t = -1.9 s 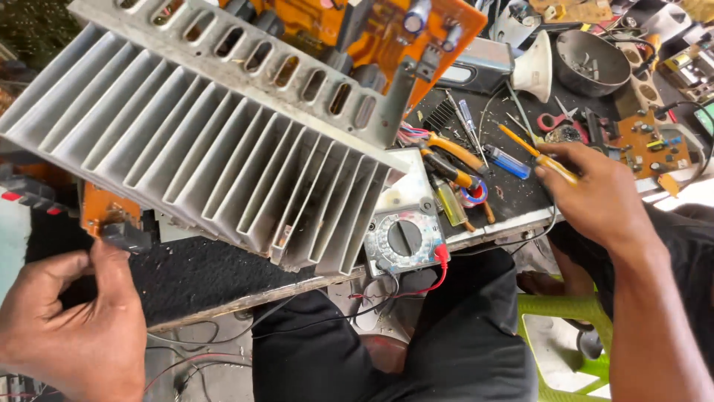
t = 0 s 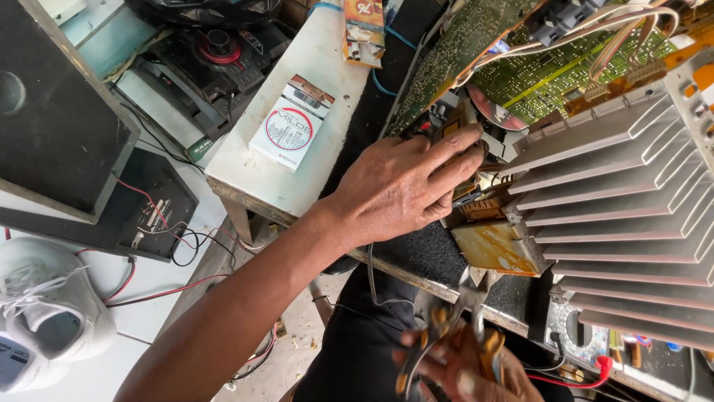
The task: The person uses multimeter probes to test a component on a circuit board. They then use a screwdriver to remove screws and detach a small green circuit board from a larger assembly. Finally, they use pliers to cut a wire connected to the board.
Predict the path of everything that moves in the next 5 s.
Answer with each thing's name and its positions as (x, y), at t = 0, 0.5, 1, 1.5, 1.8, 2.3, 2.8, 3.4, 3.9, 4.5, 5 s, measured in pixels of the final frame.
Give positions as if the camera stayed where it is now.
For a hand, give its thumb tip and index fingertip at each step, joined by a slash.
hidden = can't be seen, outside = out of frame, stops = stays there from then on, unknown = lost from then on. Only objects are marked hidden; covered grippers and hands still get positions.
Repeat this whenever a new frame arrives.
orange and black pliers: (460, 324) (464, 265) (453, 246) (461, 252) (469, 256) (489, 261) (478, 255) (479, 261) (477, 288) (447, 299) (704, 382)
left hand: (450, 183)/(476, 150) (445, 191)/(474, 152) (445, 189)/(475, 156) (450, 196)/(481, 154) (456, 198)/(482, 158) (460, 195)/(490, 159) (462, 198)/(485, 163) (458, 199)/(482, 166) (444, 188)/(482, 166) (446, 206)/(463, 168) (457, 203)/(469, 162)
right hand: (464, 367)/(435, 316) (455, 275)/(451, 281) (439, 260)/(429, 245) (447, 248)/(457, 230) (456, 247)/(436, 266) (471, 253)/(440, 244) (445, 257)/(458, 278) (445, 262)/(447, 271) (462, 267)/(416, 251) (431, 323)/(413, 292) (657, 387)/(689, 344)

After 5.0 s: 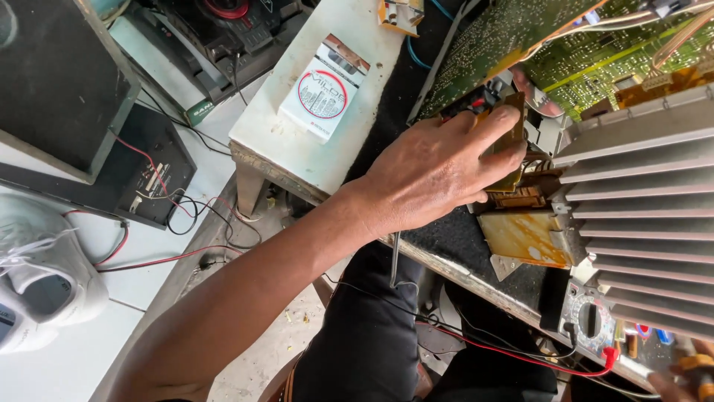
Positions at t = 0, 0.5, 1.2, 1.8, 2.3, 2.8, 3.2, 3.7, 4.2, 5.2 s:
small green circuit board: (505, 143) (494, 148) (504, 139) (503, 147) (509, 156) (484, 187) (493, 206) (480, 227) (473, 224) (492, 242)
orange and black pliers: (694, 374) (692, 343) (692, 343) (692, 343) (692, 343) hidden hidden hidden hidden hidden
left hand: (488, 185)/(513, 142) (473, 190)/(509, 146) (434, 142)/(491, 131) (433, 132)/(487, 128) (439, 127)/(497, 126) (435, 125)/(491, 128) (432, 126)/(487, 128) (429, 130)/(484, 128) (486, 183)/(500, 170) (476, 239)/(492, 199)
right hand: (645, 375)/(680, 337) (605, 323)/(607, 326) (504, 172)/(509, 184) (508, 194)/(520, 189) (525, 201)/(524, 200) (505, 244)/(509, 235) (533, 257)/(533, 245) (517, 275)/(513, 265) (505, 271)/(503, 259) (509, 276)/(502, 265)

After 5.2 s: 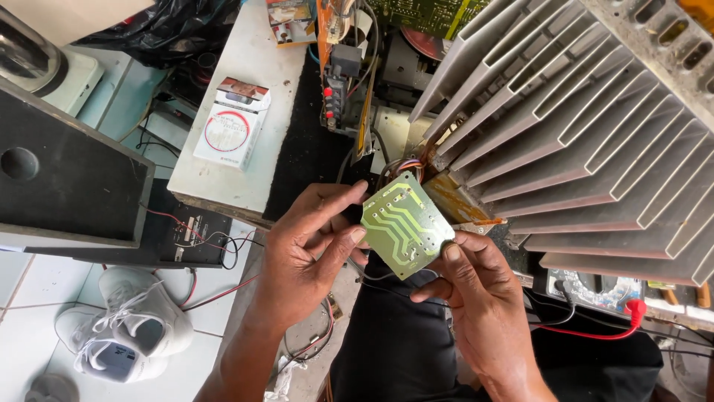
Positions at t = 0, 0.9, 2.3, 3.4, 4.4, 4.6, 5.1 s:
small green circuit board: (404, 226) (376, 226) (352, 206) (415, 233) (387, 247) (381, 246) (367, 261)
left hand: (360, 231)/(363, 188) (337, 222)/(345, 191) (342, 199)/(363, 178) (386, 265)/(425, 247) (358, 238)/(398, 228) (352, 240)/(393, 229) (336, 266)/(366, 258)
right hand: (453, 254)/(446, 244) (401, 272)/(411, 253) (412, 227)/(414, 200) (439, 255)/(448, 222) (396, 313)/(389, 279) (396, 303)/(383, 271) (383, 290)/(374, 256)

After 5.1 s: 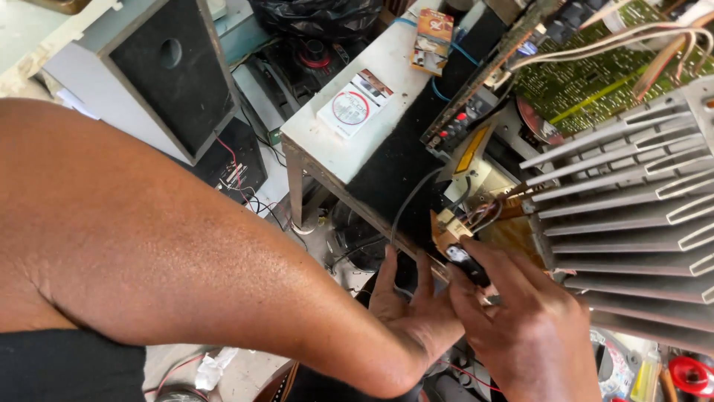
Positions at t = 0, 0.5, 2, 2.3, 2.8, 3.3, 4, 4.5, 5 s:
small green circuit board: (455, 246) (470, 249) (472, 240) (475, 241) (479, 235) (479, 233) (493, 253) stops
electronics assembly with finned heatsink: (630, 145) (630, 145) (630, 145) (630, 145) (630, 145) (631, 145) (650, 153) (620, 123) (661, 149)
left hand: (396, 248)/(419, 255) (410, 272)/(403, 253) (438, 241)/(453, 202) (440, 237)/(447, 212) (436, 240)/(448, 199) (432, 226)/(445, 198) outside/(530, 5) outside (483, 293)/(526, 246)
right hand: (457, 274)/(465, 243) (494, 288)/(521, 265) (483, 275)/(486, 271) (484, 276)/(492, 271) (533, 293)/(597, 303) (550, 295)/(650, 305) (644, 348)/outside outside outside

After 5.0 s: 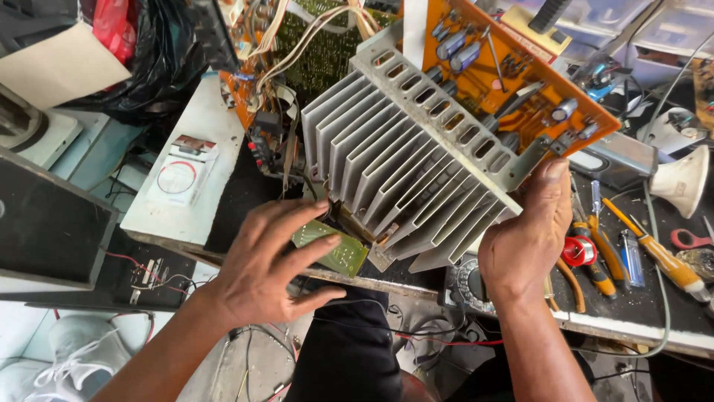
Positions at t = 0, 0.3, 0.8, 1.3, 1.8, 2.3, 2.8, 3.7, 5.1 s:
small green circuit board: (332, 247) (332, 247) (332, 247) (332, 247) (332, 247) (319, 246) (336, 242) (339, 235) (346, 231)
electronics assembly with finned heatsink: (413, 95) (414, 94) (419, 101) (426, 104) (448, 112) (440, 124) stops
left hand: (341, 285)/(334, 233) (343, 279)/(318, 203) (310, 191)/(300, 122) (305, 207)/(298, 142) (319, 236)/(314, 173) (262, 229)/(258, 199) (281, 241)/(286, 242) (286, 248)/(295, 226) (274, 238)/(290, 228)
right hand: (565, 160)/(533, 130) (575, 186)/(569, 141) (405, 251)/(518, 239) (433, 240)/(528, 193) (512, 236)/(516, 229) (498, 268)/(544, 305) (346, 284)/(359, 258) (323, 280)/(347, 243) (315, 276)/(337, 243)

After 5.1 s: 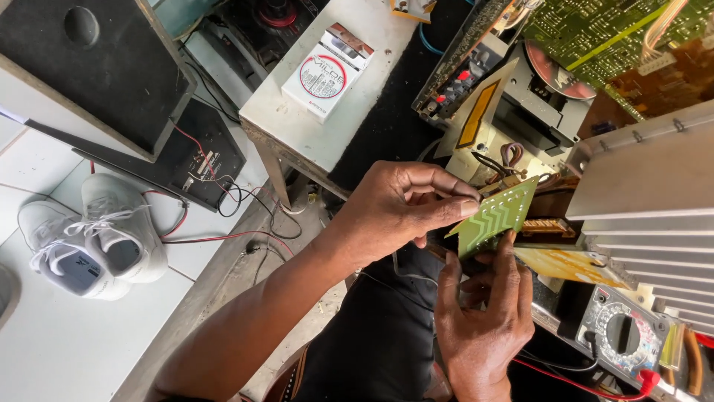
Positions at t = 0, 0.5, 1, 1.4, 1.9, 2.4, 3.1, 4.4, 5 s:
small green circuit board: (493, 218) (491, 219) (493, 220) (494, 219) (480, 217) (482, 220) (486, 221) (469, 220) (436, 211)
left hand: (472, 209)/(479, 200) (446, 232)/(455, 212) (451, 241)/(454, 221) (452, 244)/(454, 223) (453, 231)/(450, 221) (454, 234)/(452, 221) (454, 237)/(453, 223) (431, 220)/(432, 213) (425, 208)/(424, 181)
right hand: (453, 258)/(509, 235) (467, 258)/(517, 245) (441, 340)/(449, 332) (430, 383)/(431, 369) (435, 377)/(431, 370) (431, 372)/(426, 365) (429, 371)/(423, 363) (427, 368)/(424, 363) (516, 348)/(522, 332)

